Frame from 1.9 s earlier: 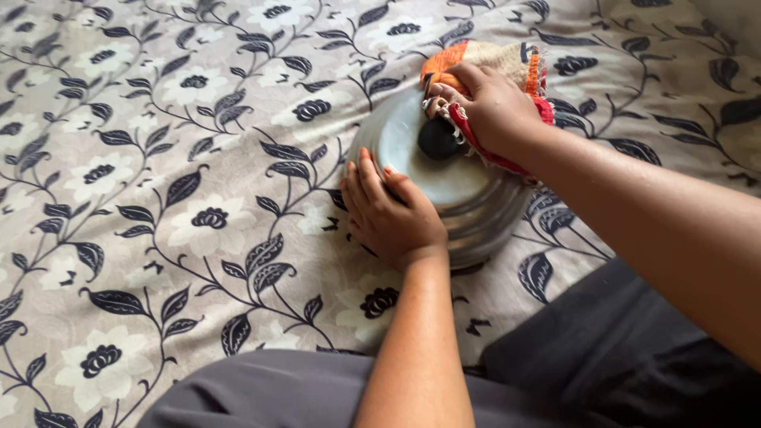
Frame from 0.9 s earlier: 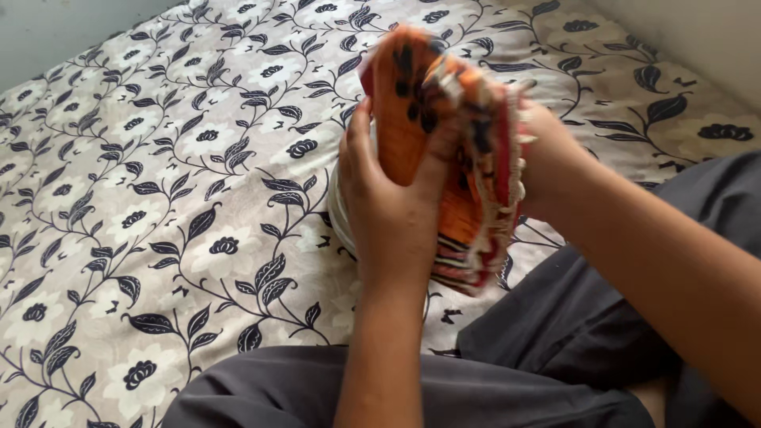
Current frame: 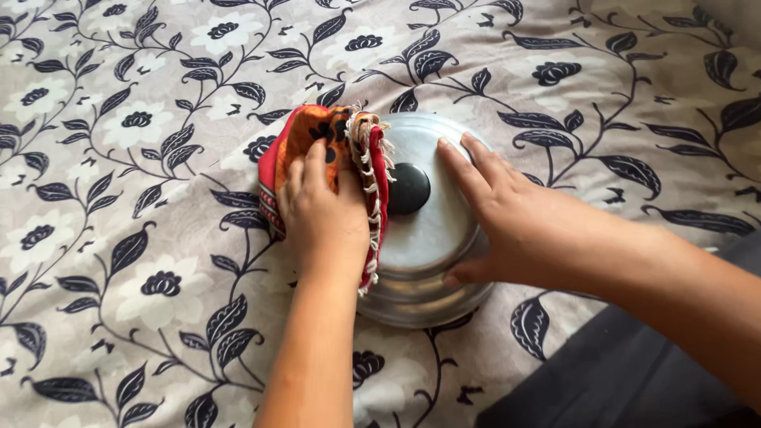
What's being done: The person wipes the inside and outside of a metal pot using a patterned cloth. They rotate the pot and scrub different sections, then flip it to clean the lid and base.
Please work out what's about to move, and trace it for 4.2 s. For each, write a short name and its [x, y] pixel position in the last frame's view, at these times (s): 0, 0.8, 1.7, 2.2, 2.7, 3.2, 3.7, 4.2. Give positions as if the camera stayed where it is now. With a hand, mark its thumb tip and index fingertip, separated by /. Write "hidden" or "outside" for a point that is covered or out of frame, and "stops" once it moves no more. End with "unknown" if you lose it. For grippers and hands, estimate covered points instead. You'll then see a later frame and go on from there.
red and orange patterned cloth: [323, 172] [294, 186] [321, 179] [404, 139] [329, 171] [407, 135] [326, 167] [359, 171]
left hand: [349, 165]/[321, 141] [321, 169]/[309, 155] [352, 153]/[325, 154] [465, 180]/[446, 135] [364, 177]/[335, 160] [450, 177]/[432, 145] [364, 177]/[331, 151] [420, 171]/[404, 120]
right hand: [458, 279]/[448, 141] [458, 280]/[449, 136] [453, 283]/[446, 134] [464, 265]/[446, 228] [450, 281]/[444, 134] [474, 265]/[454, 211] [453, 281]/[445, 136] [462, 276]/[445, 168]

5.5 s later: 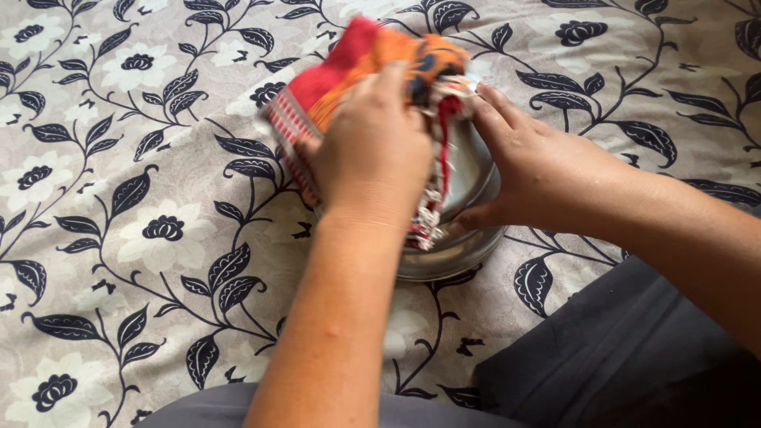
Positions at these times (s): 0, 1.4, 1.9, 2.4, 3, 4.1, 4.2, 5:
red and orange patterned cloth: [366, 107] [335, 114] [435, 75] [337, 105] [594, 50] [526, 115] [505, 174] [491, 140]
left hand: [402, 115]/[391, 71] [369, 118]/[344, 88] [478, 132]/[485, 75] [369, 111]/[346, 89] [498, 66]/outside [446, 176]/[362, 80] [439, 171]/[361, 77] [426, 177]/[367, 73]
right hand: [460, 229]/[468, 93] [459, 232]/[460, 78] [483, 217]/[483, 174] [458, 234]/[462, 80] [534, 148]/[523, 131] [531, 145]/[533, 130] [506, 180]/[497, 148] [487, 87]/[487, 83]

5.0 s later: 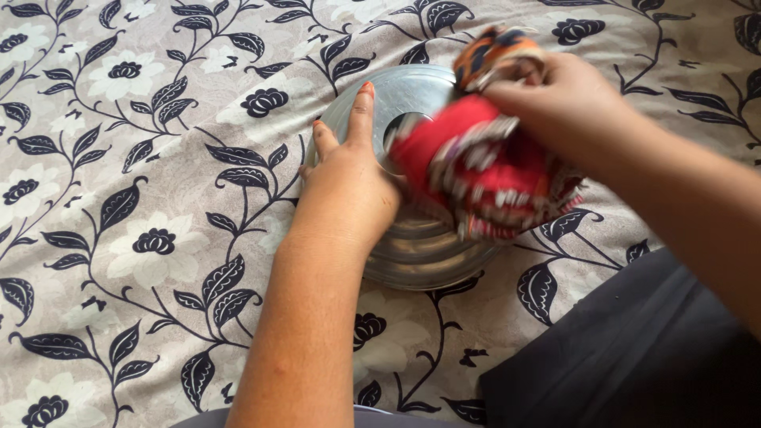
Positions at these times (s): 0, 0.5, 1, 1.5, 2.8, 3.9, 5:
red and orange patterned cloth: [490, 143] [524, 129] [461, 180] [524, 122] [487, 147] [471, 156] [461, 167]
left hand: [424, 182]/[360, 76] [446, 181]/[359, 81] [432, 165]/[360, 79] [453, 183]/[358, 82] [438, 172]/[359, 77] [440, 168]/[359, 80] [433, 161]/[359, 82]
right hand: [485, 88]/[484, 84] [504, 84]/[512, 58] [440, 135]/[440, 97] [514, 85]/[506, 95] [484, 99]/[485, 54] [464, 114]/[464, 59] [445, 126]/[441, 67]

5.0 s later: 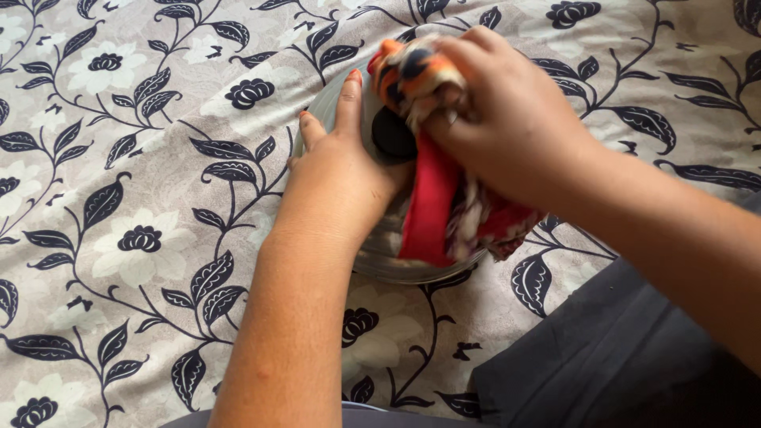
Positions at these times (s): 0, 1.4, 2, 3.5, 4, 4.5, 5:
red and orange patterned cloth: [449, 155] [475, 123] [475, 131] [481, 116] [499, 115] [471, 119] [502, 113]
left hand: [421, 149]/[344, 68] [438, 160]/[345, 65] [428, 167]/[342, 65] stops
right hand: [431, 112]/[426, 50] [470, 85]/[475, 30] [453, 83]/[452, 42] [469, 74]/[471, 34] [480, 59]/[474, 42] [461, 70]/[462, 45] [494, 63]/[488, 54]

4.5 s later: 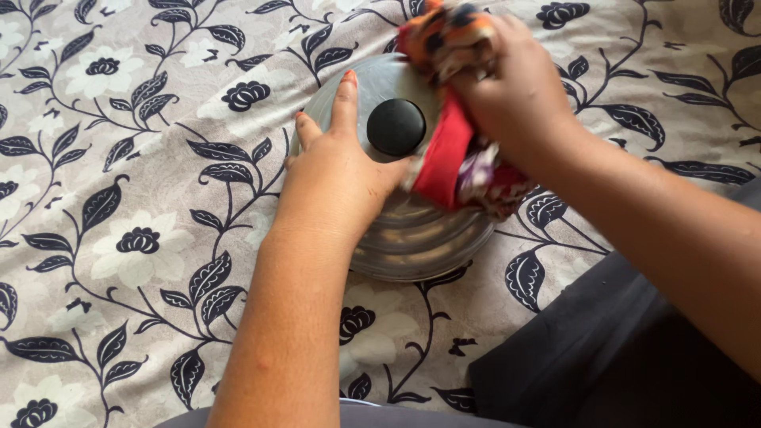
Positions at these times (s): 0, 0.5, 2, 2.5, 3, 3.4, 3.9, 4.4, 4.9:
red and orange patterned cloth: [464, 119] [494, 113] [439, 149] [507, 113] [429, 163] [483, 113] [473, 122] [451, 122] [499, 119]
left hand: [426, 164]/[339, 67] [427, 168]/[337, 70] [419, 162]/[338, 69] [437, 169]/[337, 69] [411, 155]/[337, 69] [432, 166]/[339, 68] [424, 167]/[337, 68] [421, 162]/[338, 64] [434, 166]/[337, 70]
right hand: [452, 72]/[453, 47] [485, 65]/[479, 55] [428, 109]/[432, 55] [504, 77]/[496, 72] [409, 119]/[404, 67] [473, 60]/[469, 41] [463, 74]/[465, 43] [447, 83]/[451, 41] [486, 72]/[484, 62]

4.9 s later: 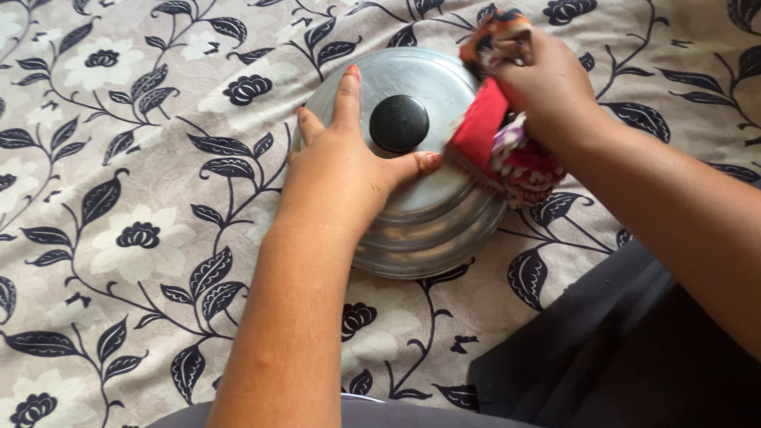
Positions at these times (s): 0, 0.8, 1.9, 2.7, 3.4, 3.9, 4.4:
red and orange patterned cloth: [504, 117] [469, 114] [468, 117] [425, 161] [513, 109] [440, 150] [511, 111]
left hand: [439, 164]/[341, 65] [430, 156]/[344, 63] [431, 161]/[343, 63] [417, 155]/[368, 56] [445, 167]/[342, 65] [425, 160]/[343, 66] [444, 168]/[341, 66]
right hand: [492, 69]/[489, 59] [474, 74]/[475, 34] [469, 76]/[464, 34] [412, 134]/[394, 79] [505, 70]/[499, 63] [420, 108]/[416, 65] [496, 62]/[492, 55]

